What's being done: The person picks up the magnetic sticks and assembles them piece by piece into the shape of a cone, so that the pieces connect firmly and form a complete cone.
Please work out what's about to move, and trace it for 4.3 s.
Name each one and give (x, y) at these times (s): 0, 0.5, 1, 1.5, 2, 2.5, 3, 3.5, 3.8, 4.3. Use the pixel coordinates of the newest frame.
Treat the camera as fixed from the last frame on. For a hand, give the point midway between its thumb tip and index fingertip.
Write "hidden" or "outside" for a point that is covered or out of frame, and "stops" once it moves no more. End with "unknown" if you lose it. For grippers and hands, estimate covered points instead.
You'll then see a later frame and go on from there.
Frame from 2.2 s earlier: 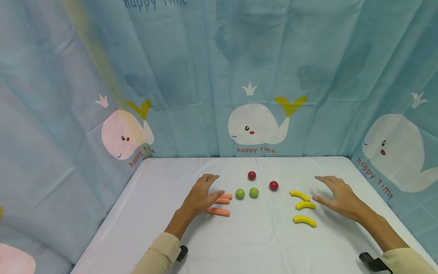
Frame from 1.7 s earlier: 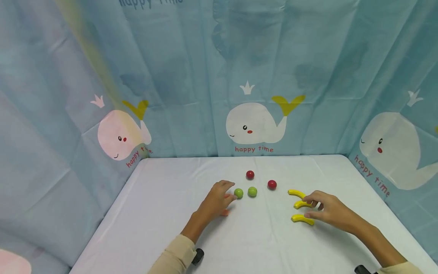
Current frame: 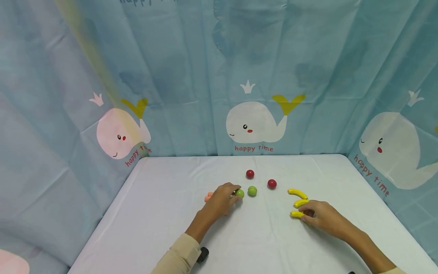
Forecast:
green magnetic ball: (240, 194) (247, 205) (254, 213) (258, 215) (259, 217) (260, 217) (263, 212) (268, 214) (268, 220) (267, 227)
curved yellow magnetic stick: (301, 215) (291, 214) (280, 215) (274, 217) (273, 222) (272, 230) (266, 229) (263, 226) (259, 226) hidden
left hand: (237, 196) (245, 208) (252, 217) (257, 220) (258, 220) (258, 218) (258, 229) (255, 232) (257, 229) (259, 229)
right hand: (297, 219) (286, 219) (275, 220) (270, 220) (267, 224) (267, 231) (266, 227) (264, 217) (263, 222) (273, 220)

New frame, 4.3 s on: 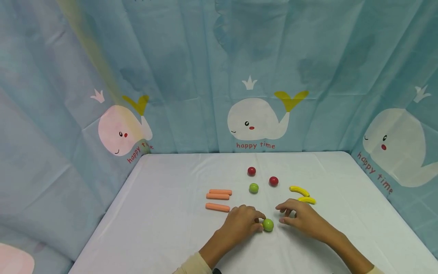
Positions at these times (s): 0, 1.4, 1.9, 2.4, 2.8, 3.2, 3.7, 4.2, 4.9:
curved yellow magnetic stick: (307, 199) (308, 206) (303, 207) (292, 209) (281, 212) (278, 215) stops
right hand: (275, 218) (303, 207) (298, 206) (287, 207) (276, 210) (272, 212) stops

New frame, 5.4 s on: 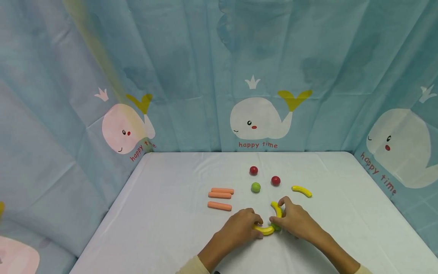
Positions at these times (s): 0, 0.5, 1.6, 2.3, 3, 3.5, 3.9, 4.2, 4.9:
green magnetic ball: (276, 227) hidden hidden hidden (287, 217) stops
green magnetic ball: (256, 187) (256, 187) (256, 187) (256, 187) (254, 189) (255, 194) (261, 199) (264, 201) (264, 201)
curved yellow magnetic stick: (264, 231) (291, 237) (296, 235) (296, 235) (296, 235) (294, 236) (291, 235) (288, 236) (285, 236)
left hand: (259, 233) (251, 211) (253, 188) (253, 187) (251, 188) (252, 194) (258, 200) (261, 203) (262, 202)
right hand: (271, 216) (278, 214) (280, 211) (279, 211) stops

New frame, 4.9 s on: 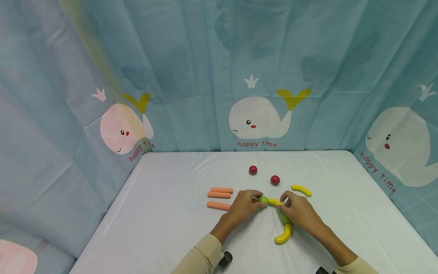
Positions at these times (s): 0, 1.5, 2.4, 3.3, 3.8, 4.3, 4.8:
green magnetic ball: (285, 218) (276, 221) (265, 225) (262, 223) stops
green magnetic ball: (264, 201) (272, 196) (283, 209) (286, 217) stops
curved yellow magnetic stick: (285, 236) (265, 226) (257, 223) (250, 206) stops
curved yellow magnetic stick: (279, 203) (280, 208) (280, 225) (277, 228) stops
curved yellow magnetic stick: (302, 189) (302, 189) (301, 189) (302, 192) (303, 193) (299, 195) (294, 201)
left hand: (261, 202) (267, 228) (265, 229) stops
right hand: (277, 208) (276, 217) (299, 194) (300, 195) (301, 195) (296, 197) (291, 200)

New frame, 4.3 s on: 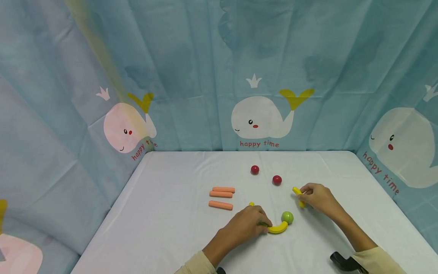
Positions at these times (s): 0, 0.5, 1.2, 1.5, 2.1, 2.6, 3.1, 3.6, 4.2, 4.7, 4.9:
curved yellow magnetic stick: (300, 196) (296, 202) (294, 204) (294, 205) (293, 206) (289, 206) (284, 204) stops
right hand: (297, 197) (292, 200) (289, 204) (289, 205) (288, 206) (285, 206) (280, 203) (278, 202) (279, 204) stops

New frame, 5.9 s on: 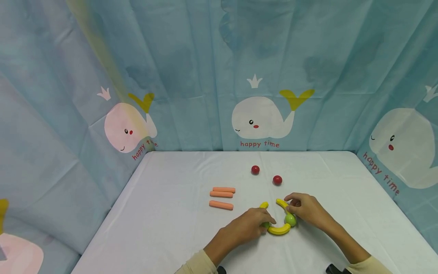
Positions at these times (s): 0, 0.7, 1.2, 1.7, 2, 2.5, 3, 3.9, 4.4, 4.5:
green magnetic ball: (266, 225) (264, 223) (262, 217) stops
curved yellow magnetic stick: (285, 205) (285, 205) (289, 207) (289, 212) stops
red magnetic ball: (277, 180) (277, 180) (277, 180) (277, 180) (277, 180) (277, 180) (277, 180) (278, 187) (277, 194) (276, 195)
left hand: (267, 230) (266, 226) (261, 219) (260, 217) (261, 220) (261, 220) (261, 220) (262, 218) (261, 210) (260, 209)
right hand: (282, 207) (282, 216) (283, 223) (283, 228) (284, 211) (281, 184) (277, 181) (275, 189) (274, 197) (273, 198)

